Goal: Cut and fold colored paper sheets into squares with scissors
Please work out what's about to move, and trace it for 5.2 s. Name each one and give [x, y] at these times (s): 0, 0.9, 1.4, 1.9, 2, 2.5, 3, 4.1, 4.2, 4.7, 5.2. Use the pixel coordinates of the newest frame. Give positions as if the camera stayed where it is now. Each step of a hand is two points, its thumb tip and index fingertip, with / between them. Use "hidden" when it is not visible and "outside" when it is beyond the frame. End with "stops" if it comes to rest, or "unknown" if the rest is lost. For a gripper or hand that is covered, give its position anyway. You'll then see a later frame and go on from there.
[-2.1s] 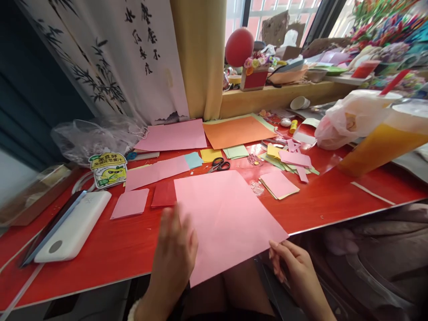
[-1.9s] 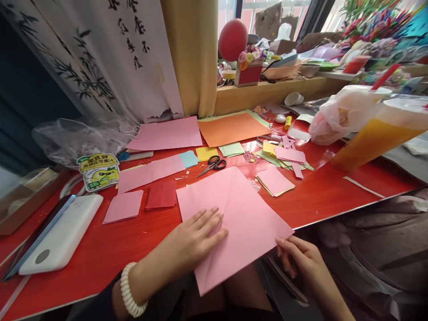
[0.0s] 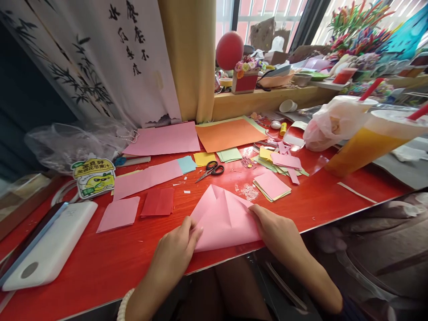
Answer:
large pink square paper sheet: [224, 223] [217, 229] [217, 228] [217, 223] [216, 221] [217, 220] [225, 242] [232, 257] [231, 252] [226, 229] [222, 225]
left hand: [197, 226]/[194, 236] [183, 226]/[182, 235] [184, 230]/[190, 223] [184, 230]/[191, 223] [184, 229]/[191, 223] [184, 229]/[192, 224] [172, 257]/[190, 259] [181, 287]/[202, 263] [179, 277]/[195, 263] [191, 247]/[184, 229] [192, 247]/[193, 229]
right hand: [254, 212]/[250, 218] [251, 220]/[246, 224] [250, 220]/[234, 212] [219, 261]/[206, 239] [215, 264]/[203, 242] [213, 264]/[202, 241] [268, 264]/[265, 227] [286, 267]/[265, 258] [281, 254]/[266, 251] [261, 221]/[268, 203] [235, 257]/[222, 240]

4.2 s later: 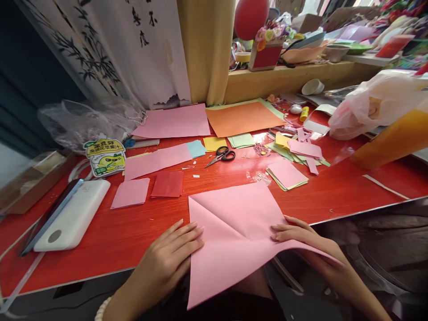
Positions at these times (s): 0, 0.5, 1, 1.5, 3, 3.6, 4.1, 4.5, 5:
large pink square paper sheet: [241, 236] [236, 215] [233, 210] [232, 210] [231, 210] [231, 210] [228, 213] stops
left hand: [189, 254]/[204, 243] [200, 228]/[193, 211] [201, 228]/[202, 212] [206, 226]/[201, 210] [204, 230]/[201, 212] [204, 230]/[200, 213] [235, 250]/[235, 235] unknown
right hand: [294, 243]/[277, 238] [273, 208]/[282, 192] [244, 241]/[231, 224] [239, 246]/[230, 220] [239, 243]/[228, 222] [239, 248]/[227, 222] [238, 256]/[228, 221] [254, 247]/[244, 218] [274, 237]/[259, 218]

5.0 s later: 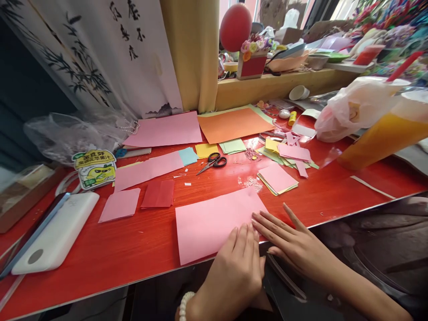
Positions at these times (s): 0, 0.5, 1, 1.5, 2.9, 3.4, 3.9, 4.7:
large pink square paper sheet: [219, 223] [226, 220] [224, 224] [224, 219] [225, 241] stops
long pink rectangular paper: [149, 169] [149, 169] [149, 169] [149, 169] [152, 165] [232, 216] [207, 244] [222, 194]
left hand: [264, 254]/[261, 233] [194, 272]/[198, 253] [199, 266]/[197, 249] [213, 258]/[216, 247] [148, 169]/[155, 171] [214, 214]/[225, 230] [213, 208]/[200, 247] [227, 241]/[226, 219]
right hand: [266, 244]/[251, 225] [282, 238]/[265, 219] [275, 247]/[259, 225] [256, 256]/[236, 241] [282, 251]/[270, 230] [306, 235]/[293, 206] [248, 209]/[230, 191] [262, 232]/[253, 226]

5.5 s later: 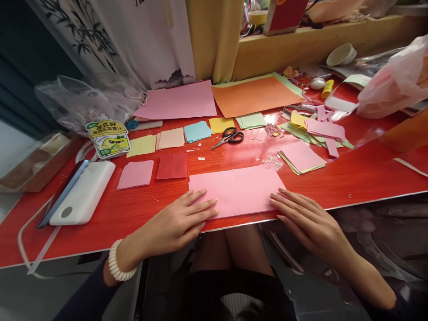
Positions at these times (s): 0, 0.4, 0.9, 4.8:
left hand: [200, 224]/[219, 212] [198, 220]/[219, 212] [191, 217]/[218, 211] unknown

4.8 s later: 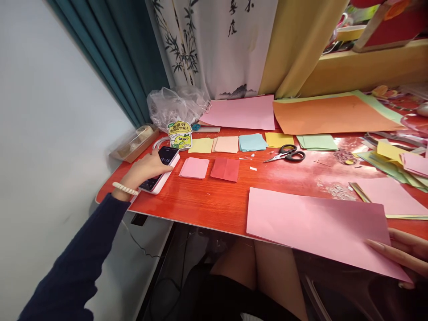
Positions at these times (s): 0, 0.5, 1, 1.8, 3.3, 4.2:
long pink rectangular paper: hidden hidden [330, 207] [317, 195] [300, 223] [285, 223]

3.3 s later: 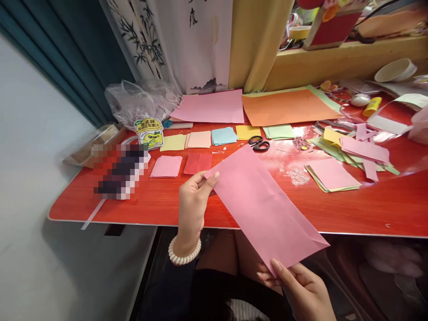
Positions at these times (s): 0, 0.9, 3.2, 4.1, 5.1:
large pink square paper sheet: hidden hidden [240, 174] [255, 145] [256, 142]
long pink rectangular paper: [262, 207] [252, 209] [204, 151] [214, 137] [216, 138]
black-handled scissors: [257, 144] [257, 144] hidden [288, 254] [288, 257]
left hand: [220, 173]/[221, 174] [218, 183]/[214, 172] [216, 194]/[218, 196] [235, 196]/[237, 197] [236, 197]/[240, 199]
right hand: [268, 258]/[264, 263] [277, 244]/[283, 268] unknown

